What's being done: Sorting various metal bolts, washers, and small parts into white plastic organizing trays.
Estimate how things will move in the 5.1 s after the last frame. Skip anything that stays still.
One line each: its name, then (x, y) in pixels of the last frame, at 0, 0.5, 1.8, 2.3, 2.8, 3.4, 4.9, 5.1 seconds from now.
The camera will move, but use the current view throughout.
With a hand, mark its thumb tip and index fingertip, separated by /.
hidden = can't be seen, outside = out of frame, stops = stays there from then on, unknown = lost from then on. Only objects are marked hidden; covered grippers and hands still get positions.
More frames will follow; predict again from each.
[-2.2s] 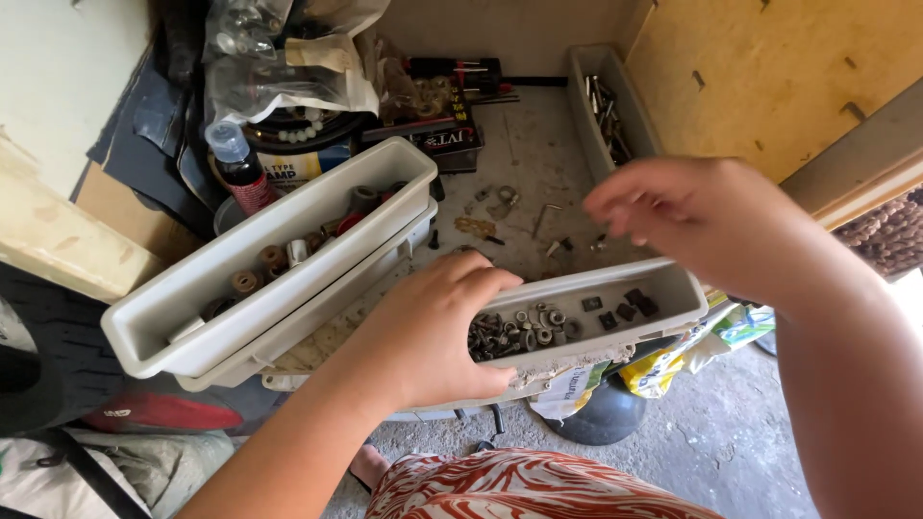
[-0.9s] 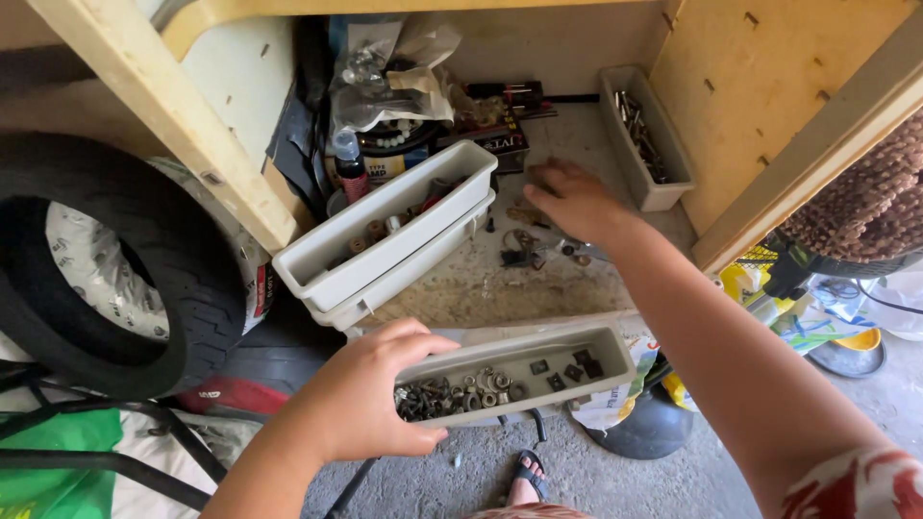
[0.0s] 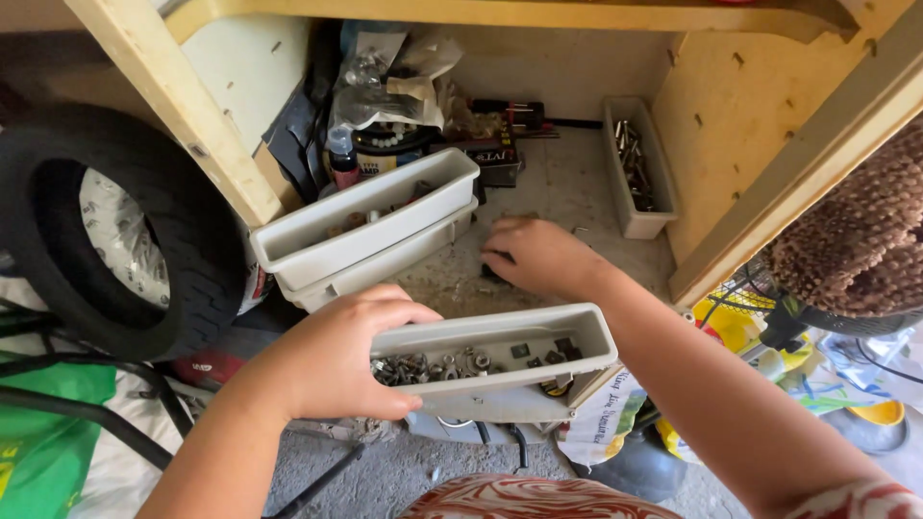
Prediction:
white plastic tray of nuts and washers: (483, 355) (499, 327) (475, 268) (522, 169) (542, 198) (547, 195) (531, 190) (531, 190)
left hand: (407, 410)/(440, 323) (430, 381)/(449, 302) (409, 325)/(429, 245) (485, 227)/(464, 166) (521, 246)/(487, 193) (516, 247)/(502, 194) (512, 289)/(514, 270) (504, 280)/(505, 267)
right hand: (489, 261)/(487, 254) (486, 242)/(473, 238) (552, 273)/(530, 226) (517, 269)/(514, 261) (637, 256)/(617, 242) (617, 270)/(605, 251) (570, 280)/(568, 268) (595, 272)/(591, 261)

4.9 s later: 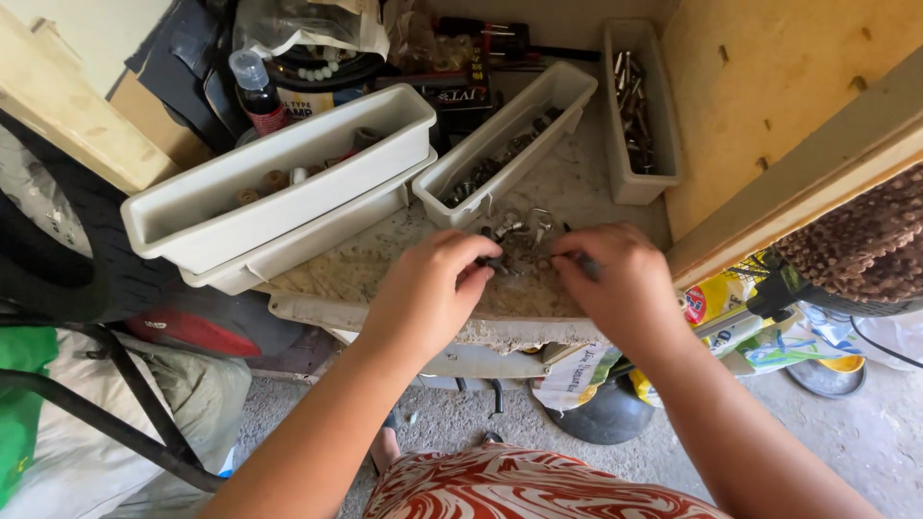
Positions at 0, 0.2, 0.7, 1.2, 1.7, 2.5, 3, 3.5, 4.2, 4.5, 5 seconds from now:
small black plastic part with metal tip: (490, 264) (489, 255) (472, 257) (472, 259) (498, 247) (468, 256) (174, 152) (185, 166) (201, 186) stops
metal wire ring clamp: (538, 222) (538, 222) (534, 219) (529, 216) (595, 189) (642, 192) (632, 205) hidden hidden hidden hidden
small clear plastic bag: (522, 265) (522, 265) (522, 265) (522, 265) (522, 265) (522, 265) (522, 265) (522, 265) (522, 265) (509, 287) (528, 242)
left hand: (489, 276)/(493, 252) (480, 265)/(482, 248) (454, 273)/(461, 265) (474, 273)/(477, 235) (483, 268)/(476, 235) (456, 276)/(449, 244) (201, 163)/(158, 118) (242, 200)/(238, 171) (444, 275)/(445, 262) (486, 298)/(493, 281) (487, 234)/(487, 236)
right hand: (562, 263)/(560, 248) (592, 254)/(588, 240) (511, 264)/(510, 242) (551, 220)/(550, 212) (622, 197)/(621, 193) (682, 182)/(665, 178) (672, 198)/(658, 200) (498, 238)/(485, 243) (535, 313)/(536, 274) (526, 312)/(532, 288) (575, 259)/(574, 241)

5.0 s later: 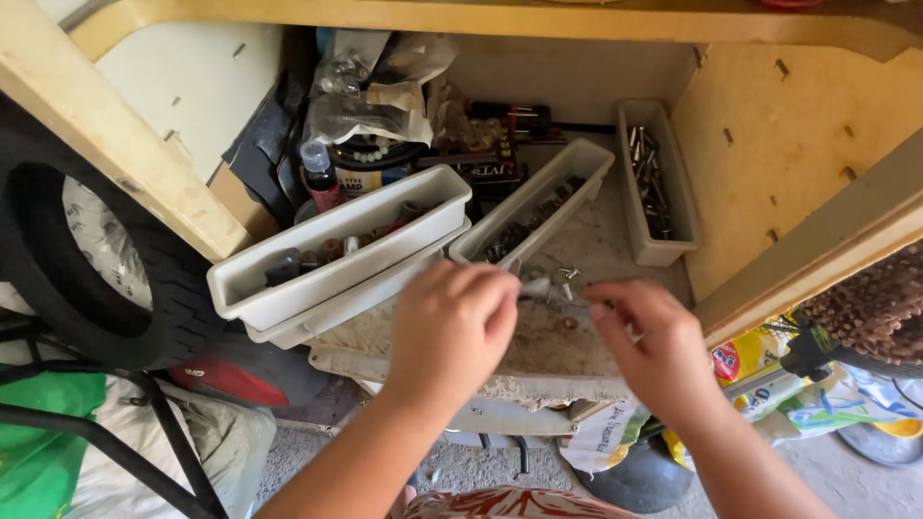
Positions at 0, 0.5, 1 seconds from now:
left hand: (512, 293)/(512, 295) (486, 271)/(484, 260) (503, 317)/(514, 314)
right hand: (593, 315)/(592, 298) (651, 295)/(645, 278) (590, 326)/(577, 310)

